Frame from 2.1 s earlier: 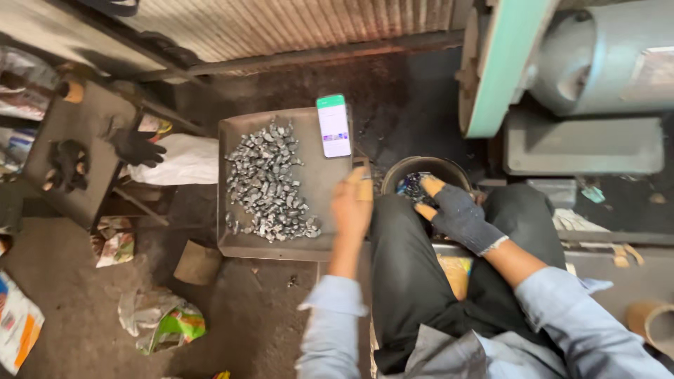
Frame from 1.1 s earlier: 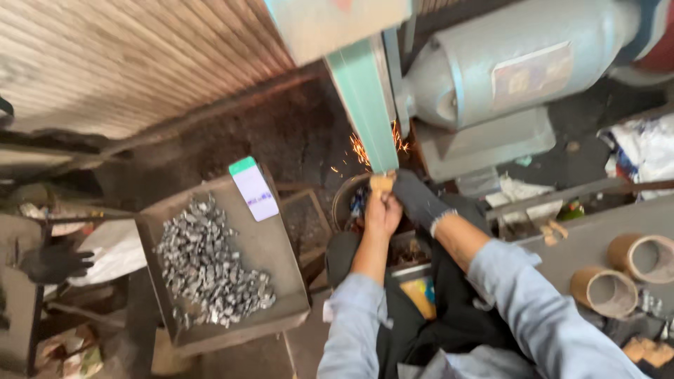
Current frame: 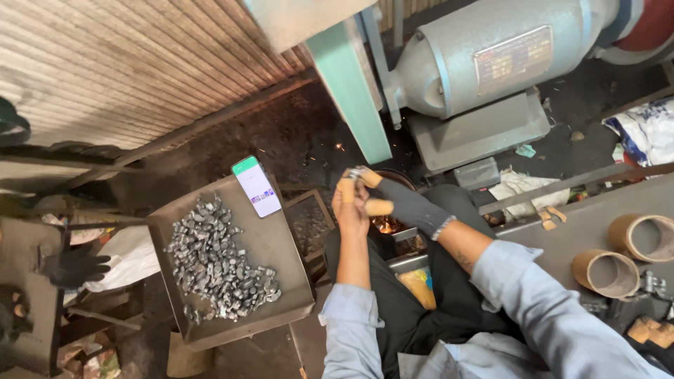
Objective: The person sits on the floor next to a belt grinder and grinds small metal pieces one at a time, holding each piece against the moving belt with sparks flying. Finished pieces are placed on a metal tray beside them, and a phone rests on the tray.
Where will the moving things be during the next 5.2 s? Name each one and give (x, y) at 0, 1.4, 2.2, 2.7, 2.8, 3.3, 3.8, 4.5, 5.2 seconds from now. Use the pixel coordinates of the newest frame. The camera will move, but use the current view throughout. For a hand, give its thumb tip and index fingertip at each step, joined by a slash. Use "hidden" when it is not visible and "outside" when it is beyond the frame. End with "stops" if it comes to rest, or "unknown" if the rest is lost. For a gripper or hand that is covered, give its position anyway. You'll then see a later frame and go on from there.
small metal piece: (355, 174) (374, 167) hidden hidden hidden hidden hidden hidden hidden
small metal piece: hidden hidden (280, 262) (396, 219) (395, 204) (384, 173) (394, 180) (387, 191) (386, 168)
left hand: (353, 179)/(355, 171) (366, 174)/(364, 167) (273, 264)/(273, 257) (414, 224)/(425, 226) (410, 216)/(411, 222) (377, 180)/(383, 179) (396, 205)/(380, 187) (399, 204)/(392, 202) (397, 183)/(394, 175)
right hand: (368, 205)/(359, 175) (378, 182)/(369, 179) (374, 245)/(373, 225) (398, 218)/(388, 224) (400, 211)/(388, 215) (371, 182)/(369, 177) (392, 189)/(385, 191) (389, 202)/(387, 201) (382, 178)/(390, 164)

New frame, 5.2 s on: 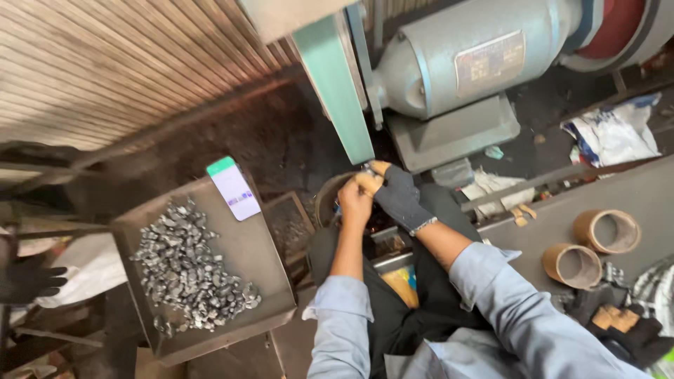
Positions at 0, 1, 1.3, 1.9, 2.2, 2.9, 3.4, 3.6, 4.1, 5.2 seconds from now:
small metal piece: hidden hidden hidden (389, 200) (373, 182) (373, 202) (354, 168) (335, 172) (364, 163) (350, 170)
left hand: (377, 184)/(373, 175) (320, 204)/(302, 189) (253, 280)/(246, 269) (389, 216)/(386, 202) (376, 194)/(385, 191) (371, 208)/(371, 206) (345, 171)/(343, 162) (335, 177)/(336, 173) (376, 178)/(374, 172) (338, 160)/(340, 155)
right hand: (363, 178)/(371, 164) (352, 199)/(355, 183) (352, 232)/(350, 210) (390, 209)/(381, 205) (376, 199)/(366, 193) (380, 212)/(378, 181) (348, 186)/(344, 180) (345, 206)/(338, 185) (366, 172)/(363, 169) (348, 186)/(340, 175)

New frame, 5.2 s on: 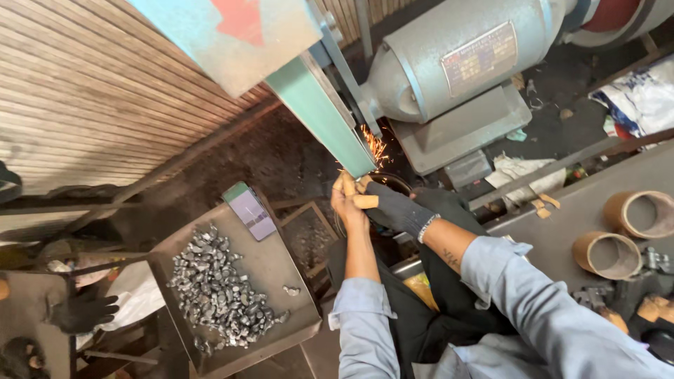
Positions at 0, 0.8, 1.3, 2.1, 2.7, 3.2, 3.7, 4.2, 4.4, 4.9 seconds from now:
small metal piece: (292, 291) (292, 291) (292, 291) (292, 291) (292, 291) (292, 291) hidden hidden hidden (393, 254)
left hand: (346, 172)/(347, 166) (381, 240)/(362, 228) (368, 283)/(355, 273) (377, 295)/(368, 287) (374, 290)/(366, 284) (371, 282)/(363, 273) (270, 198)/(240, 191) (307, 278)/(300, 266) (307, 279)/(303, 267) (390, 249)/(383, 231)
right hand: (357, 198)/(348, 187) (389, 229)/(394, 209) (388, 269)/(378, 250) (396, 282)/(385, 259) (390, 287)/(380, 266) (391, 273)/(382, 258) (389, 276)/(380, 257) (385, 271)/(379, 259) (380, 275)/(374, 256) (392, 265)/(385, 233)

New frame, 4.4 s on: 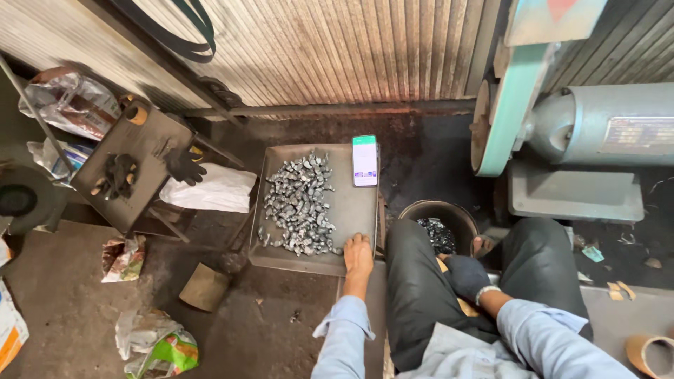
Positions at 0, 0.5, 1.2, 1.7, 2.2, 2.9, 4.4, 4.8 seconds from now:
small metal piece: hidden (465, 254) (474, 245) (480, 239) (482, 189) (496, 206) (486, 195) (472, 184)
left hand: (366, 243)/(367, 232) (457, 254)/(459, 237) (467, 254)/(460, 243) (472, 259)/(478, 253) (469, 196)/(477, 199) (480, 231)/(474, 212) (475, 209)/(472, 199) (458, 182)/(457, 178)
right hand: (436, 269)/(436, 255) (458, 261)/(464, 236) (461, 263)/(460, 255) (481, 249)/(472, 243) (468, 189)/(465, 190) (479, 218)/(477, 213) (477, 198)/(477, 197) (470, 190)/(463, 183)

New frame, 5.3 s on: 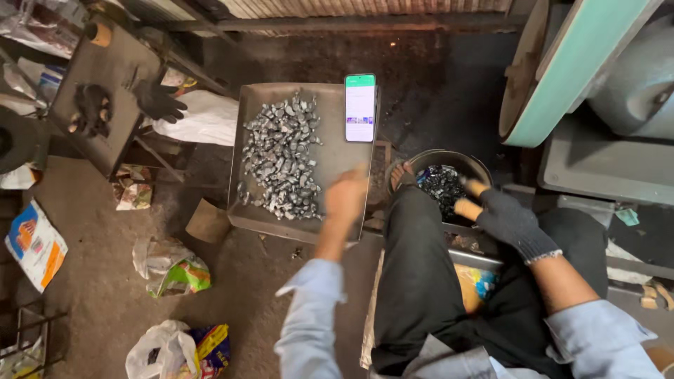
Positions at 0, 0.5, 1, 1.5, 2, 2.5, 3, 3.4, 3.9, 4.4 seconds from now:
small metal piece: hidden hidden (486, 200) (503, 152) (496, 179) (496, 163) (490, 184) (504, 155) (497, 164) (470, 141)
left hand: (368, 189)/(373, 178) (347, 174)/(345, 162) (479, 202)/(477, 189) (489, 165)/(499, 169) (484, 188)/(485, 194) (489, 174)/(485, 157) (483, 200)/(484, 193) (496, 174)/(499, 175) (492, 177)/(499, 169) (470, 130)/(472, 125)
right hand: (458, 208)/(471, 184) (442, 225)/(449, 204) (481, 212)/(486, 198) (496, 178)/(491, 166) (486, 202)/(495, 171) (499, 170)/(486, 166) (494, 190)/(489, 183) (501, 156)/(492, 166) (503, 164)/(492, 162) (486, 147)/(467, 144)

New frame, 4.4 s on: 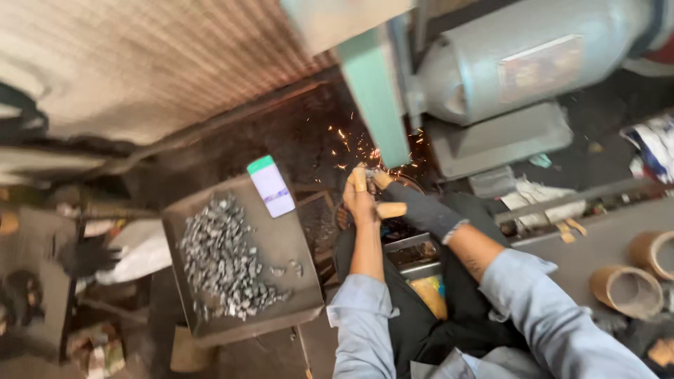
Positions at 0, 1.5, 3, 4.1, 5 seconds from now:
small metal piece: (297, 267) (397, 168) (403, 170) (388, 169) hidden
small metal piece: (277, 271) (277, 271) (277, 271) (277, 271) (366, 221)
left hand: (366, 165)/(368, 159) (392, 175)/(397, 184) (412, 189)/(415, 188) (376, 161)/(377, 155) (368, 218)/(360, 207)
right hand: (382, 175)/(369, 177) (383, 174)/(392, 182) (403, 181)/(398, 177) (387, 181)/(378, 176) (388, 230)/(385, 207)

